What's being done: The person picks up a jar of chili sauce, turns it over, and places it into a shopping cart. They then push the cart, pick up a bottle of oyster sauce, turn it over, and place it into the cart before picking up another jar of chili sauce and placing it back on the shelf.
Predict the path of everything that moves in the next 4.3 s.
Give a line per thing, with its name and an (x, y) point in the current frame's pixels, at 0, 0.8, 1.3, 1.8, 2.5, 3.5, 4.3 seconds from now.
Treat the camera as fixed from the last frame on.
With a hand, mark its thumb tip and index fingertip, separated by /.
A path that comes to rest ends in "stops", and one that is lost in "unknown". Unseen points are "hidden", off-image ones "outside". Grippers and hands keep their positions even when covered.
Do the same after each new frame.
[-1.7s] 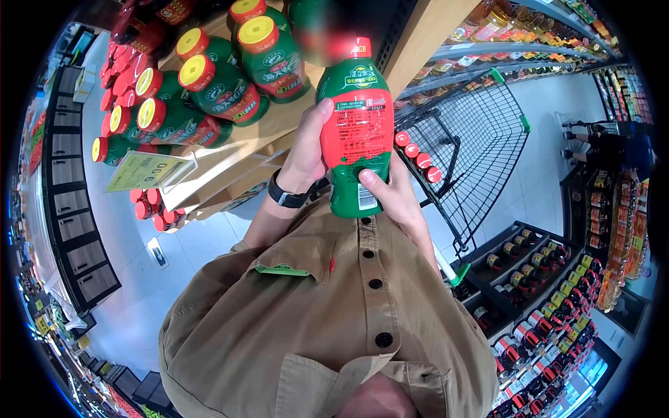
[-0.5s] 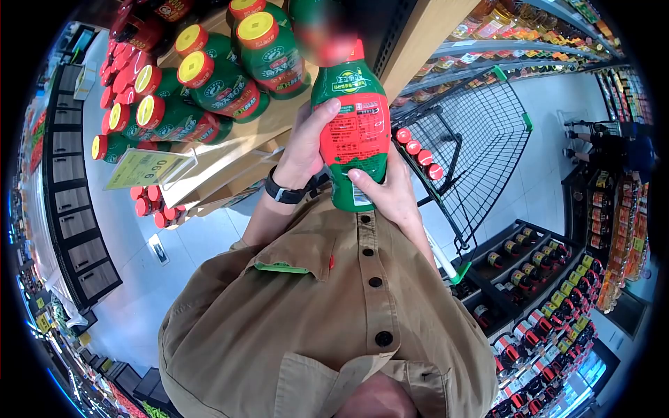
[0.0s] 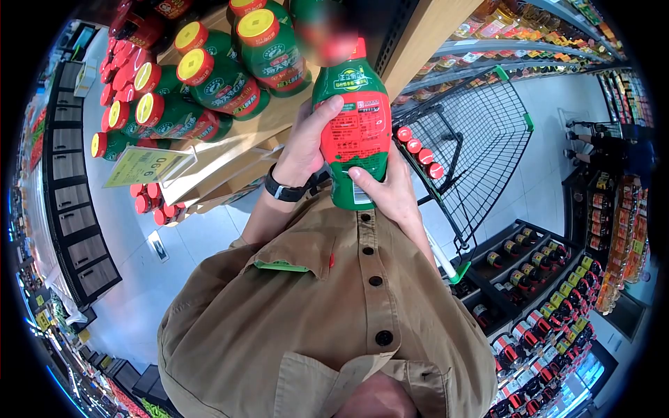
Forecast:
green oyster sauce bottle: (352, 123) (351, 122) (354, 118) (346, 109) (341, 113) (343, 114) (340, 119)
left hand: (334, 96)/(350, 89) (325, 92)/(347, 87) (294, 88)/(347, 78) (315, 90)/(352, 69) (286, 65)/(357, 57) (314, 78)/(335, 72) (308, 82)/(332, 76)
right hand: (349, 172)/(368, 137) (349, 170)/(368, 136) (402, 182)/(338, 152) (341, 176)/(371, 128) (355, 166)/(349, 131) (381, 137)/(359, 131) (383, 135)/(352, 139)

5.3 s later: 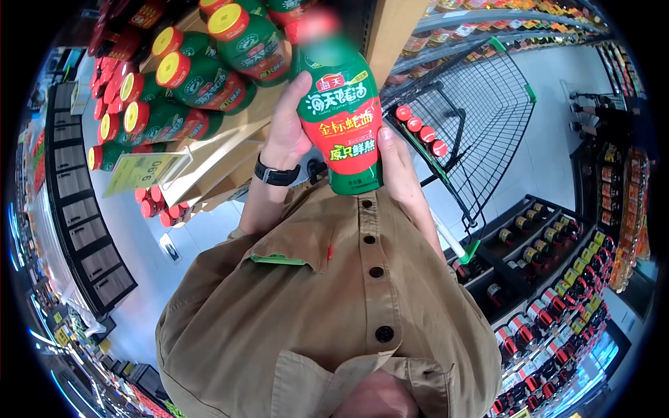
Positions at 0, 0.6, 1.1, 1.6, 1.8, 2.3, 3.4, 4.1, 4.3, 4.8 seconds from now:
green oyster sauce bottle: (341, 111) (392, 112) (446, 123) (452, 125) (457, 124) (463, 128) (344, 118) (399, 150) (441, 158) (473, 152)
left hand: (299, 74)/(325, 63) (372, 64)/(395, 62) (450, 79)/(462, 83) unknown
right hand: (385, 126)/(359, 123) (431, 140)/(404, 127) (472, 157)/(449, 139) (483, 157)/(458, 142) (482, 155)/(457, 140) (478, 157)/(461, 136) (343, 156)/(350, 74) (398, 182)/(426, 136) (449, 194)/(481, 159) (480, 175)/(495, 164)

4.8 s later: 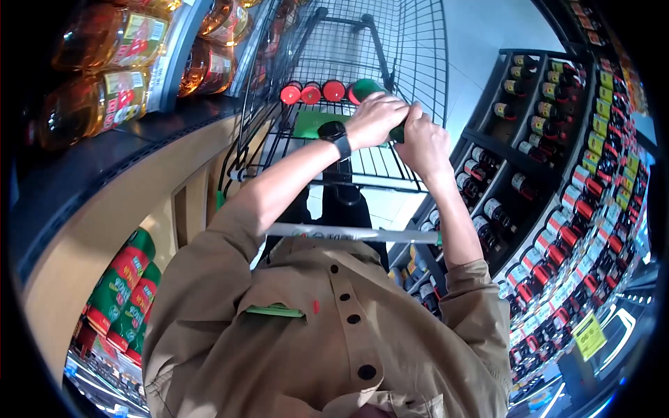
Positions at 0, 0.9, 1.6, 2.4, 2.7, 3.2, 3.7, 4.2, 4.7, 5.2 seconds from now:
green oyster sauce bottle: (380, 108) (379, 94) (378, 99) (376, 125) stops
red-lidded chili sauce jar: (84, 340) (84, 340) (84, 340) (84, 340) (84, 340) (84, 340) (84, 340) (85, 341) (86, 349) (126, 398)
left hand: (392, 128)/(407, 111) (384, 134)/(373, 131) (379, 158)/(367, 151) (288, 228)/(279, 221) (230, 298)/(220, 286) (155, 378)/(131, 378) (127, 371)/(109, 370) (99, 348)/(89, 350) (94, 346)/(87, 350) (133, 399)/(121, 407)
right hand: (406, 139)/(419, 109) (380, 105)/(384, 94) (376, 117)/(381, 102) (286, 214)/(271, 192) (217, 279)/(192, 266) (94, 363)/(73, 368) (83, 368)/(69, 374) (91, 356)/(80, 361) (103, 370)/(89, 372) (146, 409)/outside

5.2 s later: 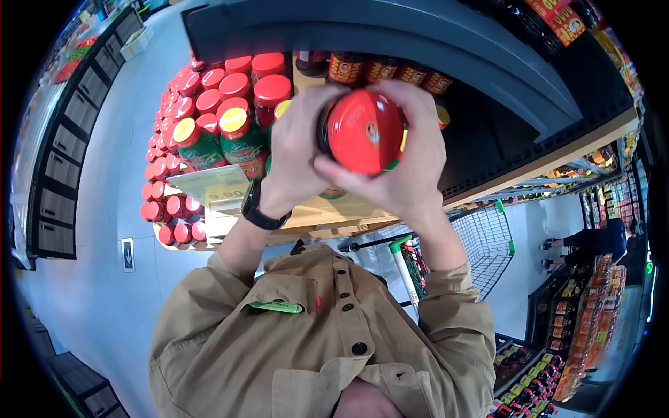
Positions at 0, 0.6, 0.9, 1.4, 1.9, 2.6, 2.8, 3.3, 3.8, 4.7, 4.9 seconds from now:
red-lidded chili sauce jar: (361, 132) (416, 214) (425, 217) (430, 217) (438, 222) (452, 213) (445, 217) (444, 225) (400, 161) (314, 58) (307, 60)
left hand: (356, 148)/(341, 94) (411, 232)/(423, 189) (421, 233)/(434, 193) (426, 233)/(437, 194) (431, 234)/(442, 198) (442, 225)/(444, 192) (444, 238)/(449, 202) (452, 244)/(456, 218) (412, 202)/(403, 155) (320, 75)/(318, 52) (316, 77)/(314, 52)
right hand: (323, 162)/(379, 82) (382, 235)/(432, 183) (393, 230)/(442, 187) (400, 229)/(448, 187) (410, 232)/(456, 193) (429, 221)/(471, 190) (453, 226)/(458, 186) (457, 229)/(446, 189) (380, 208)/(429, 153) (332, 47)/(340, 45) (348, 37)/(359, 36)

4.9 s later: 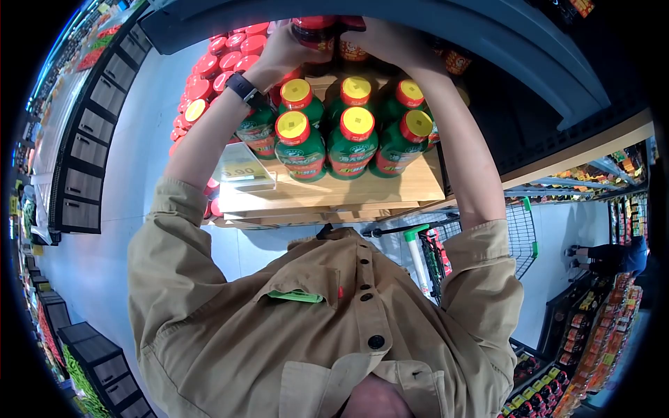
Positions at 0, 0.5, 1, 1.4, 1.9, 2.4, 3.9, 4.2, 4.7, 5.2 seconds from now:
red-lidded chili sauce jar: (353, 44) (353, 44) (352, 40) (358, 38) (392, 111) (424, 214) (429, 226) stops
left hand: (324, 55)/(321, 31) (328, 57)/(325, 33) (329, 55)/(322, 35) (329, 60)/(322, 38) (361, 134)/(352, 65) (425, 237)/(441, 196) (438, 228)/(446, 200) stops
right hand: (342, 12)/(357, 11) (341, 9)/(355, 2) (336, 9)/outside (354, 33)/(366, 12) (392, 119)/(404, 68) (399, 244)/(441, 175) (424, 224)/(453, 197) (425, 223)/(455, 198) unknown

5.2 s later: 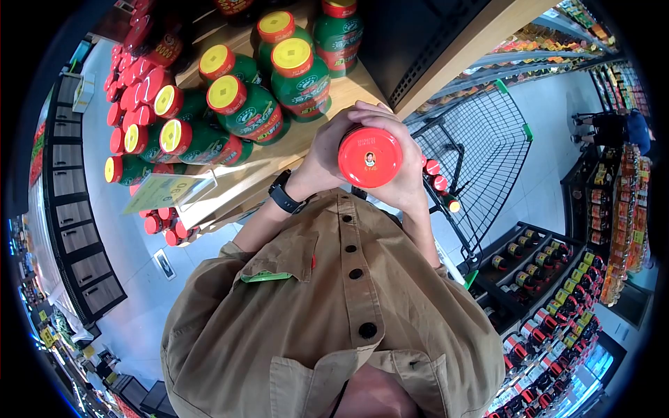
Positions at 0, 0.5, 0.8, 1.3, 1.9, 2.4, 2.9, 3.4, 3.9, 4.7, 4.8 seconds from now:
red-lidded chili sauce jar: (370, 158) (370, 158) (370, 158) (370, 161) (384, 122) (267, 23) (213, 8) (217, 17) (219, 22) (208, 26) (208, 26)
left hand: (376, 161)/(369, 121) (376, 163)/(369, 122) (376, 163)/(368, 121) (375, 166)/(394, 151) (377, 170)/(351, 106) (222, 62)/(178, 29) (224, 56)/(176, 52) (232, 51)/(191, 47) (244, 46)/(206, 42) (388, 185)/(396, 163) (388, 190)/(395, 174)
right hand: (344, 166)/(363, 122) (344, 168)/(364, 123) (344, 170)/(365, 123) (399, 148)/(366, 117) (349, 181)/(374, 75) (210, 76)/(177, 1) (169, 47)/outside (172, 39)/(176, 10) (166, 36)/(171, 6) (405, 191)/(421, 180) (406, 210)/(425, 200)

